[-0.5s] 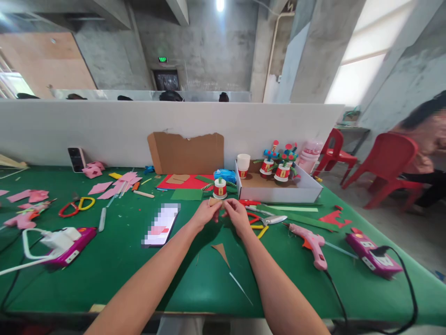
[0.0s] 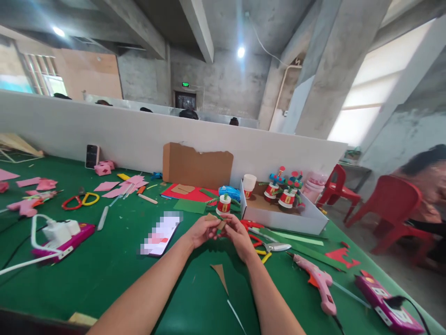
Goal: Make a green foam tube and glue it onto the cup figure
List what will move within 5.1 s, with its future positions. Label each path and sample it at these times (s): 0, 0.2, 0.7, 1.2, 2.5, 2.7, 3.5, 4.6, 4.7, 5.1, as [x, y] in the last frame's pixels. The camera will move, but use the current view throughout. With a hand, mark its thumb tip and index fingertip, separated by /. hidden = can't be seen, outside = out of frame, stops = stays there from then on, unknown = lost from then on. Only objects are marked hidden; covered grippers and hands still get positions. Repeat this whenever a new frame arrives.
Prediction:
pink hot glue gun: [318, 277] [318, 277] [318, 277] [318, 277] [318, 277] [318, 277] [314, 277] [250, 235] stops
left hand: [224, 220]/[219, 225] [222, 224]/[216, 227] [226, 221]/[224, 220] [220, 220]/[225, 218] [228, 222]/[229, 219] [228, 222]/[229, 220] [230, 228]/[230, 226] stops
right hand: [224, 224]/[222, 219] [219, 230]/[218, 226] [218, 225]/[221, 231] [222, 221]/[220, 227] [232, 215]/[232, 218] [249, 231]/[248, 230] [318, 289]/[323, 297] [246, 247]/[245, 243] stops

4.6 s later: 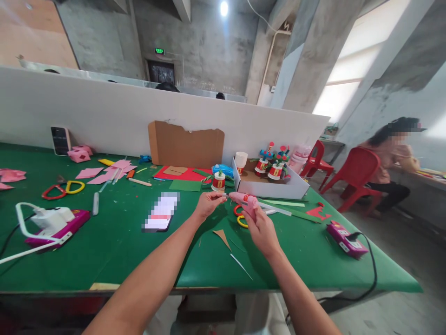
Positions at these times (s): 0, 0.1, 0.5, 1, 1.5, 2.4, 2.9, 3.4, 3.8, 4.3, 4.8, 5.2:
pink hot glue gun: [247, 202] [246, 202] [244, 202] [244, 202] [246, 202] [248, 202] [246, 202] [246, 202] [247, 202] [249, 202] [263, 206] [295, 224]
right hand: [244, 212]/[243, 209] [243, 212]/[242, 209] [242, 212]/[241, 209] [241, 212]/[241, 209] [243, 212]/[242, 208] [246, 212]/[246, 207] [243, 211]/[243, 209] [243, 211]/[242, 208] [244, 211]/[243, 210] [247, 211]/[245, 205] [256, 212]/[255, 216] [288, 226]/[295, 236]

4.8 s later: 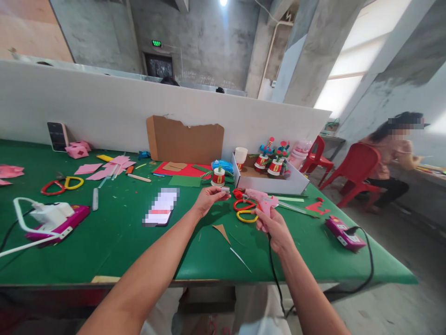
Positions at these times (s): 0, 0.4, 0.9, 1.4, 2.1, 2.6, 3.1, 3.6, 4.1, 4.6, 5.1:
pink hot glue gun: [263, 201] [294, 219] stops
left hand: [227, 193]/[227, 191] [227, 192]/[227, 191] [226, 190]/[225, 190] [225, 189]/[225, 188] [227, 191]/[226, 192] [225, 190]/[222, 193] [225, 189]/[222, 192] [226, 190]/[223, 193] [223, 189]/[221, 194] [221, 185]/[221, 188] [222, 184]/[223, 188]
right hand: [256, 207]/[255, 210] [288, 220]/[295, 231] [290, 219]/[298, 229] [229, 179]/[226, 186] [228, 186]/[229, 183] [229, 187]/[225, 185] [229, 189]/[224, 187] [231, 190]/[224, 189] [230, 190]/[223, 190] [223, 188]/[222, 179] [226, 186]/[226, 181]

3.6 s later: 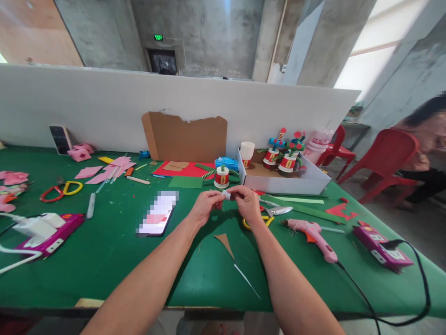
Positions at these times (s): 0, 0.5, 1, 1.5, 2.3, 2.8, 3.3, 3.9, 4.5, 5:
left hand: [228, 195]/[225, 198] [225, 194]/[223, 199] [222, 189]/[223, 193] [223, 188]/[225, 192] [223, 190]/[221, 189] [221, 190]/[223, 188] [220, 193]/[226, 192] stops
right hand: [235, 194]/[227, 193] [234, 195]/[226, 194] [225, 194]/[224, 182] [228, 191]/[228, 183] [225, 194]/[227, 196] [227, 192]/[223, 194] [228, 192]/[225, 196] [228, 193]/[226, 195] [231, 191]/[228, 195] [230, 192]/[229, 195]

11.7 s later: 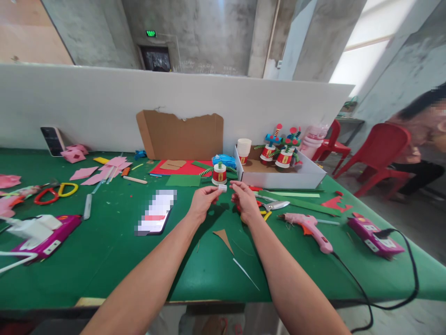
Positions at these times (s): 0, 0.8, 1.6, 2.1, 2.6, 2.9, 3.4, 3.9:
pink hot glue gun: [308, 224] [307, 224] [275, 187] [258, 191] [249, 195] stops
right hand: [231, 185]/[230, 183] [316, 236]/[317, 229] [269, 198]/[277, 196] [254, 199]/[255, 197] [247, 205]/[249, 191] [247, 205]/[247, 191] stops

